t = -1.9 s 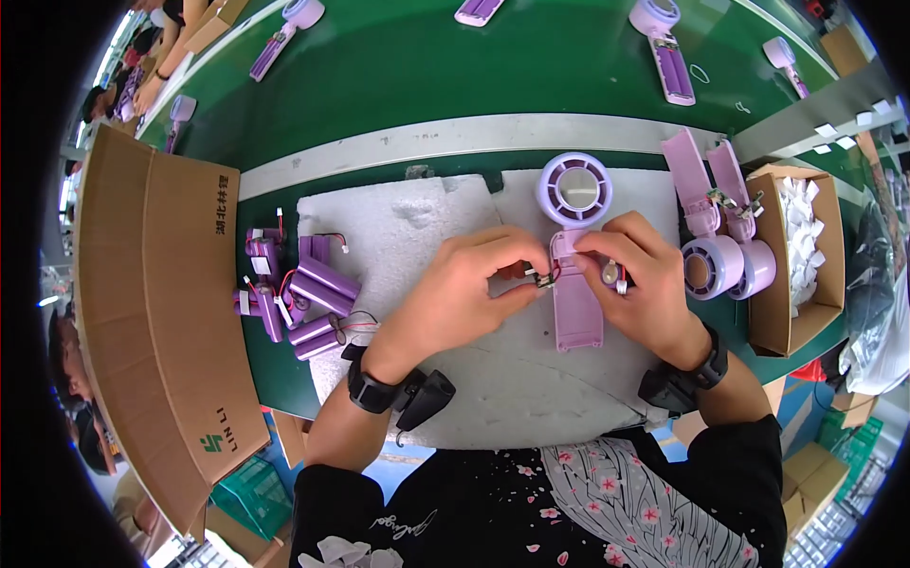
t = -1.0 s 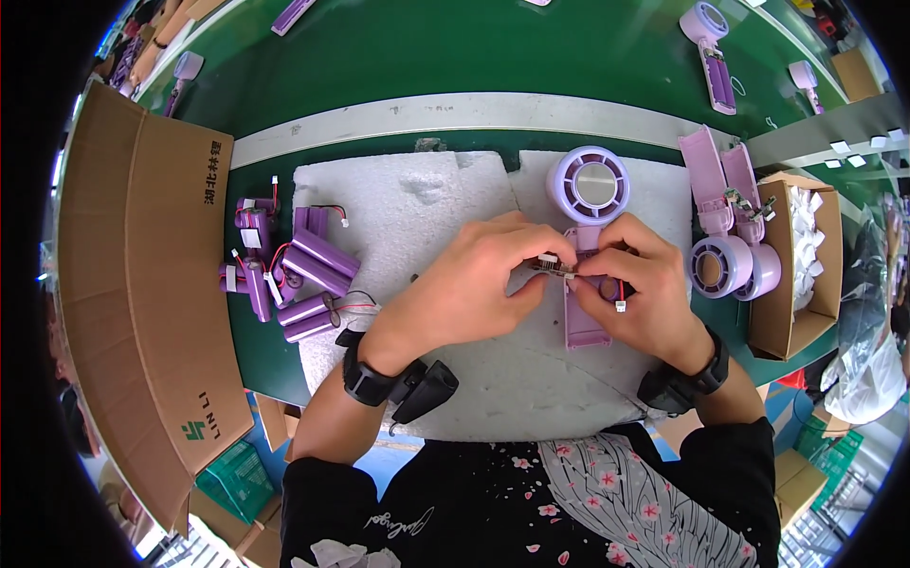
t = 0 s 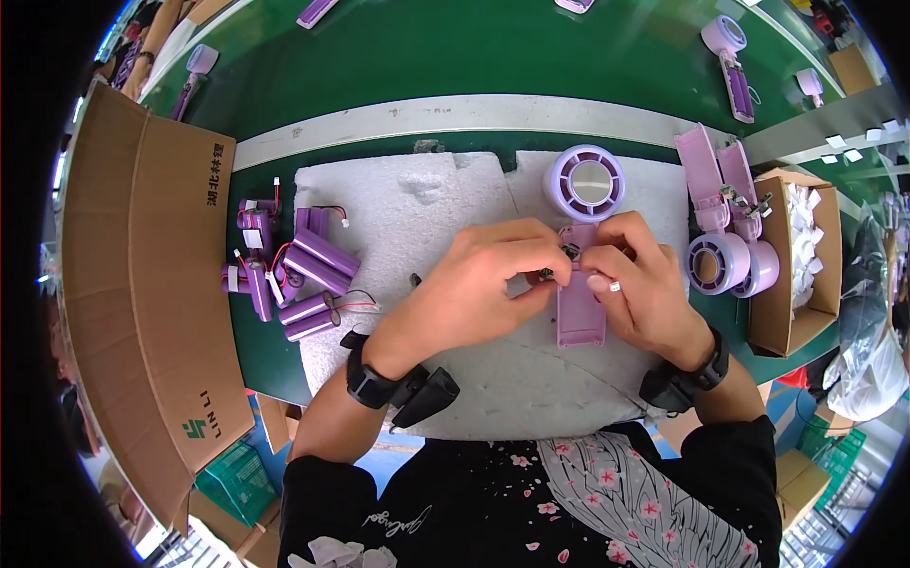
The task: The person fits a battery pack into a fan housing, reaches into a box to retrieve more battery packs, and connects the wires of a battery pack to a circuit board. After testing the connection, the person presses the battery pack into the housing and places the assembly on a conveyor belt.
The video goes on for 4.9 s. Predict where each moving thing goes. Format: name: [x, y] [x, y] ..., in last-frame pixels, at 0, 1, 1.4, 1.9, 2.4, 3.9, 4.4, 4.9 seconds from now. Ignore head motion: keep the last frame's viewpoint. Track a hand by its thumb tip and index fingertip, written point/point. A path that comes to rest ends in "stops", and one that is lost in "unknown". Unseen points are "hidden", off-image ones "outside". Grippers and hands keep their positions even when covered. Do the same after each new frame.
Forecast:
small green circuit board: [562, 261] [551, 262] [543, 259] [547, 256] [548, 254] [572, 254] [585, 252] [592, 250]
left hand: [544, 290]/[562, 277] [559, 282]/[563, 263] [541, 288]/[556, 253] [541, 282]/[557, 248] [547, 287]/[553, 254] [544, 274]/[580, 233] [556, 274]/[582, 236] [557, 271]/[579, 243]
right hand: [586, 281]/[588, 270] [581, 274]/[584, 264] [582, 286]/[584, 275] [583, 281]/[584, 272] [585, 270]/[589, 264] [586, 283]/[589, 274] [590, 269]/[597, 236] [588, 272]/[594, 231]

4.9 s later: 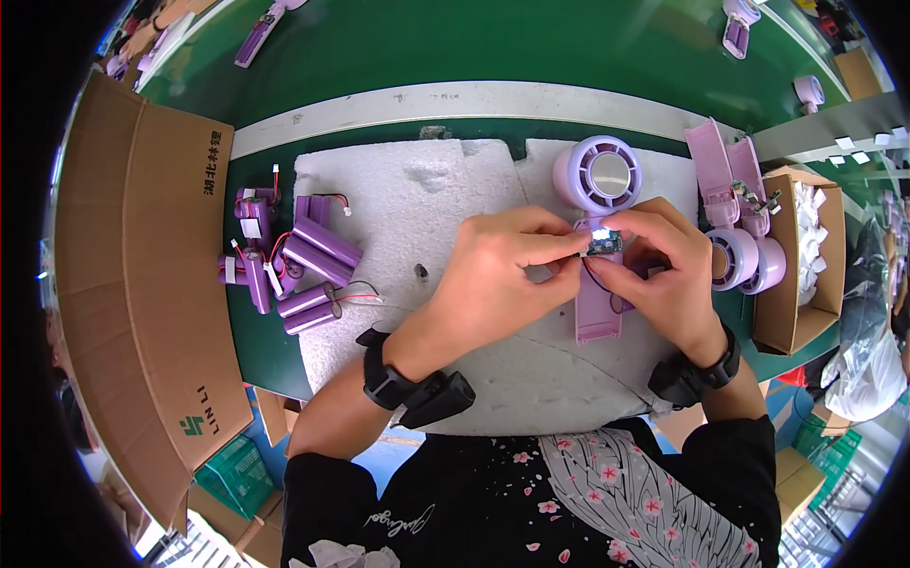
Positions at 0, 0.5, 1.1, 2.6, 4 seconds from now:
lilac handheld fan housing: [597, 224] [597, 224] [597, 226] [596, 228] [566, 208]
purple battery pack with wires: [637, 277] [638, 280] [640, 283] [642, 274] [619, 261]
small green circuit board: [601, 243] [603, 243] [597, 250] [595, 256] [569, 231]
left hand: [565, 263]/[588, 235] [568, 260]/[589, 235] [568, 271]/[597, 228] [560, 255]/[602, 234] [535, 246]/[582, 216]

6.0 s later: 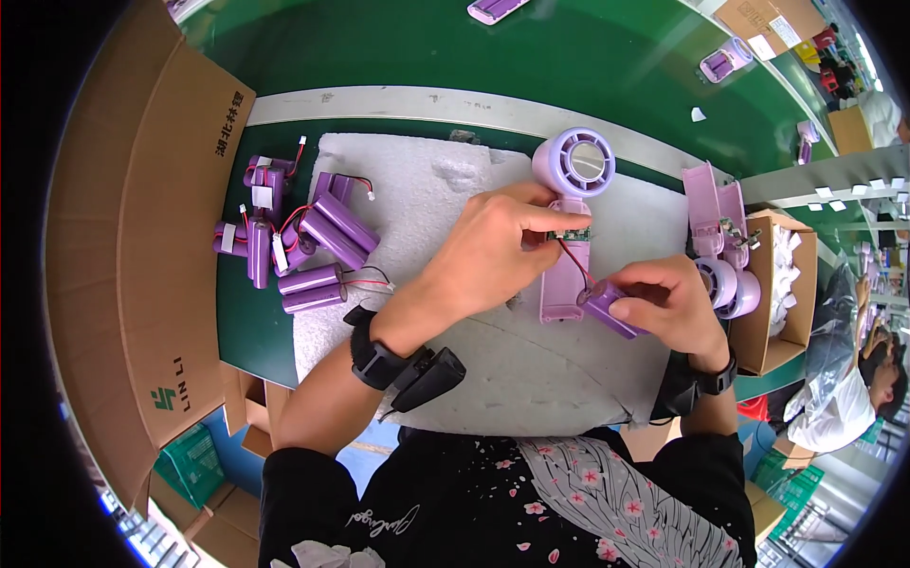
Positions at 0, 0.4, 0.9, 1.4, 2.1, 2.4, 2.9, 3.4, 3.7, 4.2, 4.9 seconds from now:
lilac handheld fan housing: [570, 216] [568, 215] [571, 217] [572, 218] [572, 217] [573, 215] [572, 217] [575, 215] [574, 213] [582, 228] [638, 44]
purple battery pack with wires: [616, 308] [615, 316] [579, 322] [569, 304] [572, 290] [573, 287] [574, 285] [573, 282] [569, 280] [575, 292] [634, 68]
small green circuit board: [570, 233] [571, 234] [573, 237] [578, 238] [575, 238] [573, 238] [571, 238] [572, 234] [571, 234] [581, 248] [643, 42]
left hand: [545, 247]/[582, 219] [545, 254]/[579, 221] [552, 251]/[582, 221] [553, 248]/[588, 221] [554, 244]/[590, 222] [559, 243]/[588, 222] [559, 265]/[593, 220] [564, 281]/[589, 219] [566, 281]/[587, 219] [572, 293]/[600, 231] [497, 180]/[506, 139]
right hand: [608, 321]/[603, 277] [628, 356]/[593, 267] [588, 358]/[567, 304] [576, 341]/[570, 277] [582, 332]/[588, 287] [582, 330]/[588, 288] [581, 325]/[595, 297] [578, 318]/[593, 258] [566, 312]/[582, 237] [576, 280]/[587, 261] [637, 180]/[659, 130]

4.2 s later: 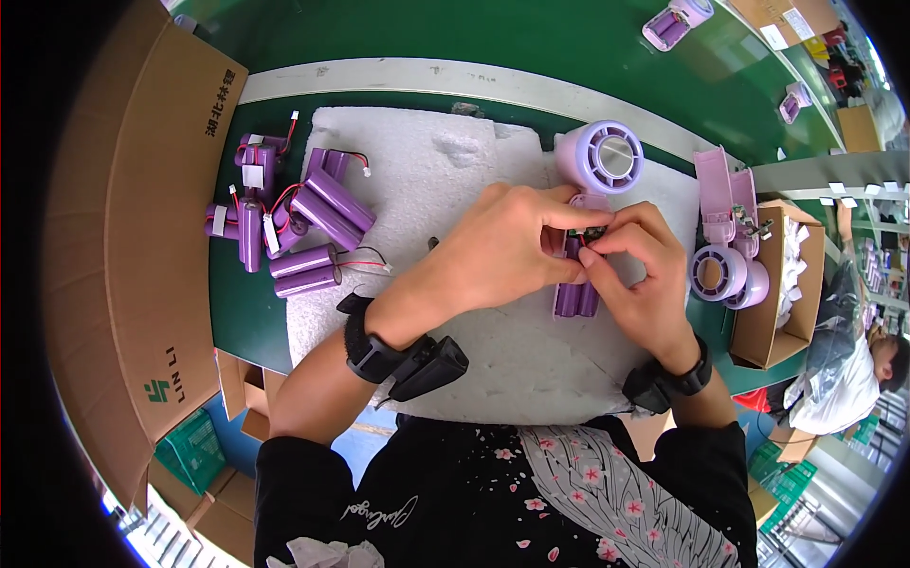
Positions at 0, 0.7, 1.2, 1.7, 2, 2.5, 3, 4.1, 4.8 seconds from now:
lilac handheld fan housing: [589, 212] [651, 23] stops
lilac handheld fan housing: [718, 229] [718, 229] [694, 210] [594, 211] [599, 214] [599, 214] [599, 214] [603, 212] [606, 215]
purple battery pack with wires: [579, 278] [646, 48] stops
purple battery pack with wires: [333, 210] [333, 210] [335, 221] [348, 174] [676, 265] [653, 242] [644, 230] [648, 265] [636, 268]
small green circuit board: [587, 233] [657, 21] [657, 21] [657, 21] [657, 21] [657, 21] [657, 21] hidden hidden
small green circuit board: [741, 214] hidden hidden [568, 236] hidden hidden hidden [573, 237] [583, 250]
left hand: [576, 279]/[607, 215] [499, 160]/[510, 116] [335, 247]/[374, 204] [356, 223]/[381, 145] [651, 291]/[685, 218] [605, 262]/[629, 228] [588, 229]/[618, 197] [566, 263]/[572, 228] [551, 240]/[586, 230]
right hand: [580, 265]/[593, 246] [646, 163]/[671, 113] [729, 225]/[700, 187] [595, 288]/[582, 277] [615, 261]/[636, 199] [672, 227]/[648, 200] [678, 236]/[658, 212] [597, 253]/[600, 225] [593, 255]/[597, 247]

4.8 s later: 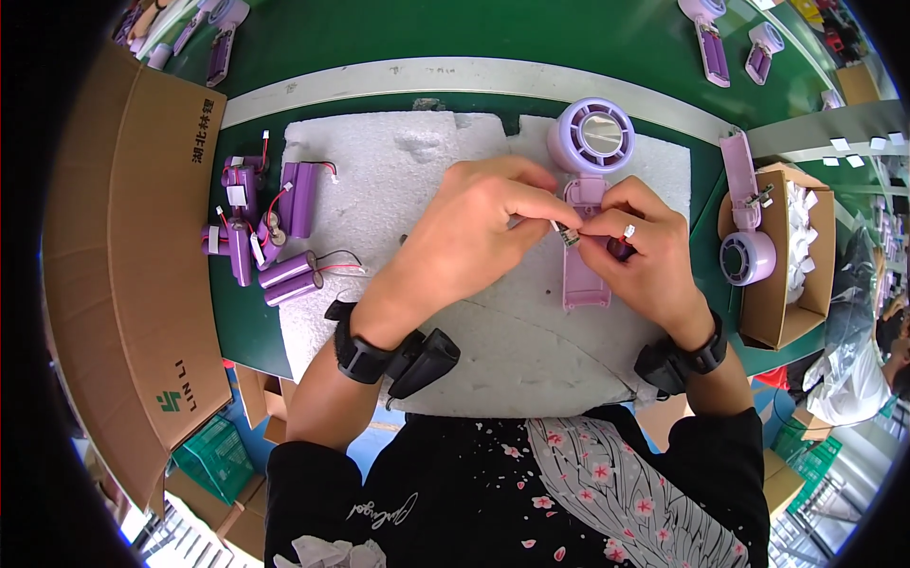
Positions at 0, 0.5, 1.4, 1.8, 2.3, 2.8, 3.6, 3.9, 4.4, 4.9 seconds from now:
small green circuit board: [566, 233] [568, 222] hidden hidden [561, 208] [563, 204] [580, 200] [589, 204] [596, 201] [597, 200]
left hand: [534, 226]/[567, 212] [561, 235]/[576, 220] [575, 243]/[566, 233] [572, 235]/[579, 222] [552, 245]/[583, 205] [551, 236]/[572, 197] [554, 222]/[588, 189] [558, 220]/[593, 181] [555, 217]/[584, 186] [558, 211]/[584, 192]
right hand: [581, 237]/[584, 228] [583, 238]/[591, 231] [593, 242]/[590, 219] [594, 239]/[588, 221] [586, 247]/[583, 231] [587, 244]/[586, 230] [594, 236]/[589, 219] [587, 232]/[598, 196] [588, 220]/[605, 179] [586, 218]/[603, 176]

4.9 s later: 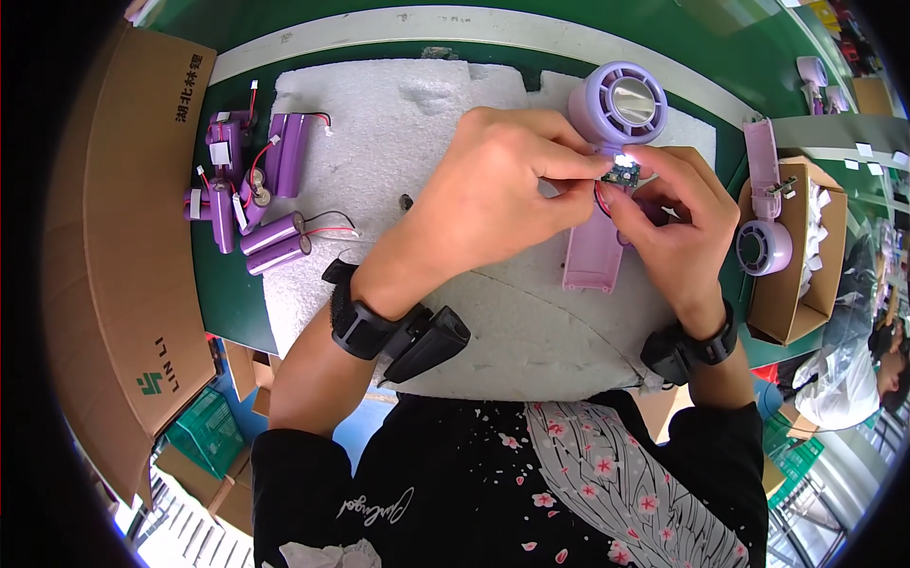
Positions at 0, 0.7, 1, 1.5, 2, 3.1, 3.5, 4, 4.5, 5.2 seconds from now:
lilac handheld fan housing: [606, 168] [608, 168] [605, 168] [606, 167] [606, 168] [597, 156] [596, 159] [591, 157] [583, 155] [571, 144]
purple battery pack with wires: [643, 227] [647, 243] [646, 242] [646, 243] [646, 246] [647, 211] [642, 212] [638, 208] [633, 208] [631, 219]
small green circuit board: [619, 172] [617, 179] [611, 182] [612, 183] [611, 183] [592, 174] [592, 176] [585, 173] [577, 170] [568, 162]
left hand: [575, 180]/[606, 162] [565, 194]/[605, 161] [566, 187]/[613, 156] [574, 189]/[610, 157] [572, 188]/[611, 158] [567, 189]/[605, 166] [565, 192]/[605, 169] [564, 186]/[601, 164] [554, 183]/[589, 161] [545, 176]/[580, 147]
right hand: [604, 190]/[626, 147] [617, 192]/[629, 171] [614, 196]/[626, 173] [613, 196]/[626, 167] [614, 196]/[625, 167] [667, 237]/[673, 202] [658, 233]/[661, 219] [662, 228]/[664, 218] [669, 220]/[669, 204] [615, 242]/[609, 174]

